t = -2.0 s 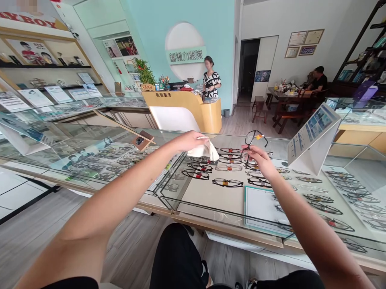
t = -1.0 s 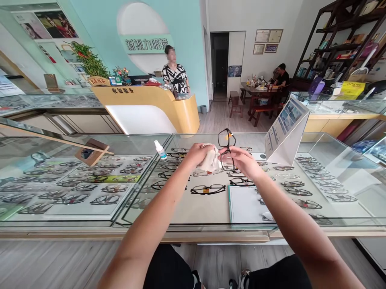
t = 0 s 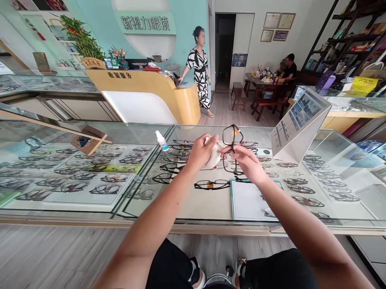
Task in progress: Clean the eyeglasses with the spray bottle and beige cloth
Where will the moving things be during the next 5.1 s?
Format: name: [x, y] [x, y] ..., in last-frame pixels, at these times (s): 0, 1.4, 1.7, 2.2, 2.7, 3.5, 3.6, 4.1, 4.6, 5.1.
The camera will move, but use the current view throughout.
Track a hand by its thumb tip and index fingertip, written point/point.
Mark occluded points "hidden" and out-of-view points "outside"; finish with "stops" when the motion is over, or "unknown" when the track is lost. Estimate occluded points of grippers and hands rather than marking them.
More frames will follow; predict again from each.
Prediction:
beige cloth: [213, 153] [216, 151] [218, 146] [219, 146] [222, 144] [222, 145] [222, 145] [226, 144] [224, 142] [223, 146]
left hand: [220, 134]/[209, 145] [216, 137]/[210, 143] [219, 135]/[209, 143] [221, 135]/[210, 144] [226, 138]/[217, 146] [227, 141]/[218, 141] [228, 140]/[222, 144] [228, 141]/[223, 148] [227, 144]/[224, 145] [227, 147]/[225, 144]
right hand: [232, 154]/[223, 155] [233, 152]/[226, 155] [227, 154]/[222, 159] [225, 153]/[220, 160] [224, 153]/[219, 160] [225, 154]/[218, 162] [226, 155]/[219, 163] [228, 151]/[224, 162] [227, 150]/[222, 162] [233, 147]/[233, 148]

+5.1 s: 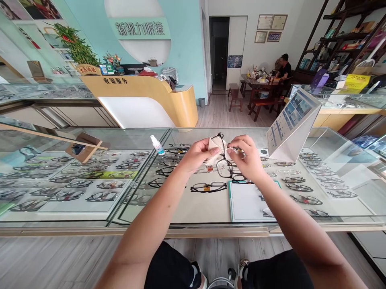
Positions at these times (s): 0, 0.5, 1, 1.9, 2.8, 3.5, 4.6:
left hand: [222, 149]/[220, 146] [224, 151]/[221, 148] [221, 145]/[217, 144] [227, 153]/[219, 149] [213, 142]/[211, 150] [226, 147]/[216, 150] [214, 139]/[213, 151]
right hand: [228, 149]/[228, 150] [239, 139]/[243, 143] [225, 154]/[225, 161] [225, 157]/[220, 160] [224, 158]/[224, 164] [223, 160]/[218, 165] [225, 156]/[221, 164]

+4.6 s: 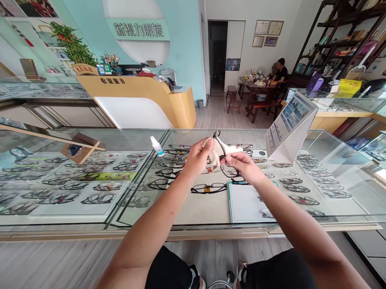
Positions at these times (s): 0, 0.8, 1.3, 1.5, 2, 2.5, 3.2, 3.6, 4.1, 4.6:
black-framed eyeglasses: [224, 156] [222, 157] [221, 158] [223, 157] [235, 143] [230, 145] stops
beige cloth: [218, 152] [217, 152] [219, 150] [218, 152] [220, 155] [227, 166] [227, 165] [230, 161] [228, 164] [226, 165]
left hand: [215, 140]/[213, 152] [217, 140]/[213, 152] [223, 146]/[216, 151] [216, 139]/[214, 151] [221, 144]/[222, 153] [232, 154]/[231, 162] [240, 166]/[230, 163] [241, 163]/[235, 154] [231, 154]/[232, 159] [233, 158]/[231, 155]
right hand: [225, 156]/[221, 165] [224, 158]/[220, 167] [223, 159]/[218, 169] [224, 157]/[221, 168] [239, 143]/[232, 151] [235, 147]/[229, 155] [233, 148]/[229, 156] [236, 146]/[229, 152] [235, 147]/[231, 155] [232, 150]/[230, 159]

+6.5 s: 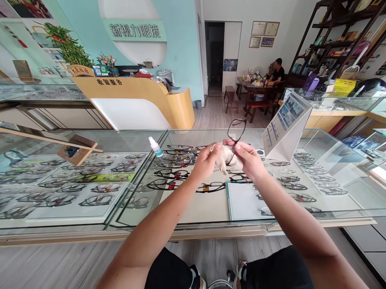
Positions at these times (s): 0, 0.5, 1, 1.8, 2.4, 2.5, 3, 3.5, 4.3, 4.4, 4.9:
black-framed eyeglasses: [234, 142] [242, 136] [232, 144] [221, 150] [219, 139] [220, 140] [218, 100] [216, 85] [227, 86] stops
beige cloth: [225, 157] [178, 144] [199, 149] [204, 151] [193, 148] [193, 149] [184, 121] [173, 111] [184, 114] stops
left hand: [220, 144]/[221, 152] [176, 121]/[169, 132] [220, 149]/[207, 132] [226, 159]/[214, 135] [214, 143]/[193, 129] [215, 144]/[194, 129] [213, 115]/[179, 85] [209, 108]/[168, 60] [214, 106]/[188, 69] [215, 106]/[188, 70] [216, 108]/[189, 71]
right hand: [236, 145]/[232, 147] [244, 138]/[241, 140] [237, 144]/[235, 151] [233, 149]/[230, 155] [233, 150]/[243, 134] [234, 148]/[243, 133] [237, 120]/[254, 83] [239, 107]/[253, 69] [248, 107]/[263, 69] [248, 108]/[262, 70] [250, 108]/[260, 73]

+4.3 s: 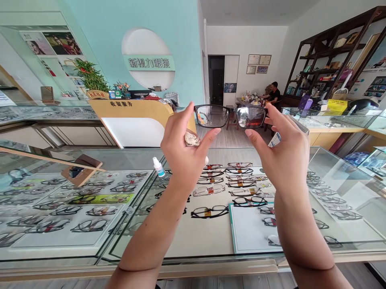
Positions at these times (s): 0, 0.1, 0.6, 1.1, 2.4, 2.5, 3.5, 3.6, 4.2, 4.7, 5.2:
black-framed eyeglasses: [231, 116] [231, 116] [232, 117] [233, 117] [228, 114] [228, 115] [233, 120] [232, 119] [222, 115] [225, 115] [233, 120]
beige cloth: [192, 140] [192, 140] [194, 142] [195, 143] [186, 135] [186, 136] [193, 142] [192, 141] [182, 132] [184, 133] [195, 140]
left hand: [219, 132]/[197, 103] [220, 132]/[197, 104] [221, 134]/[198, 105] [222, 134]/[198, 104] [214, 127]/[193, 106] [215, 129]/[192, 106] [220, 132]/[199, 107] [220, 132]/[196, 106] [210, 128]/[189, 104] [214, 129]/[191, 106] [224, 134]/[200, 112]
right hand: [250, 133]/[261, 101] [250, 133]/[261, 102] [252, 132]/[260, 103] [251, 132]/[258, 106] [251, 130]/[257, 101] [250, 131]/[256, 102] [250, 132]/[254, 111] [251, 133]/[255, 109] [253, 137]/[253, 101] [249, 135]/[255, 102] [247, 134]/[258, 107]

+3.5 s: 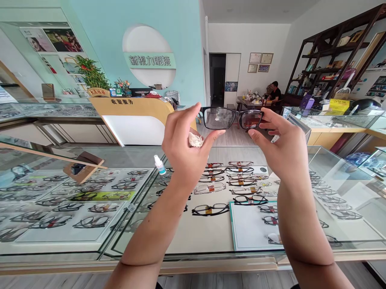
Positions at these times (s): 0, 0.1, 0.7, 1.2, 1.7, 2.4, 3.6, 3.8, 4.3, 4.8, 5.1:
black-framed eyeglasses: [235, 118] [234, 117] [224, 113] [227, 113] [236, 119] [230, 115] [226, 118] [227, 119] [227, 121] [224, 141] [220, 155]
beige cloth: [195, 140] [194, 139] [184, 130] [186, 131] [197, 138] [191, 133] [193, 134] [195, 134] [199, 138] [201, 155] [206, 167]
left hand: [222, 131]/[201, 105] [222, 130]/[199, 104] [212, 126]/[191, 102] [216, 127]/[193, 104] [226, 132]/[202, 110] [219, 130]/[195, 104] [220, 130]/[193, 102] [221, 130]/[197, 103] [224, 132]/[196, 104] [227, 152]/[197, 125] [223, 161]/[202, 143]
right hand: [252, 131]/[256, 109] [253, 132]/[258, 108] [255, 136]/[256, 99] [252, 134]/[258, 100] [249, 133]/[260, 105] [247, 134]/[258, 105] [269, 117]/[258, 114] [270, 118]/[259, 113] [270, 120]/[257, 108] [232, 145]/[229, 139] [231, 155]/[226, 157]

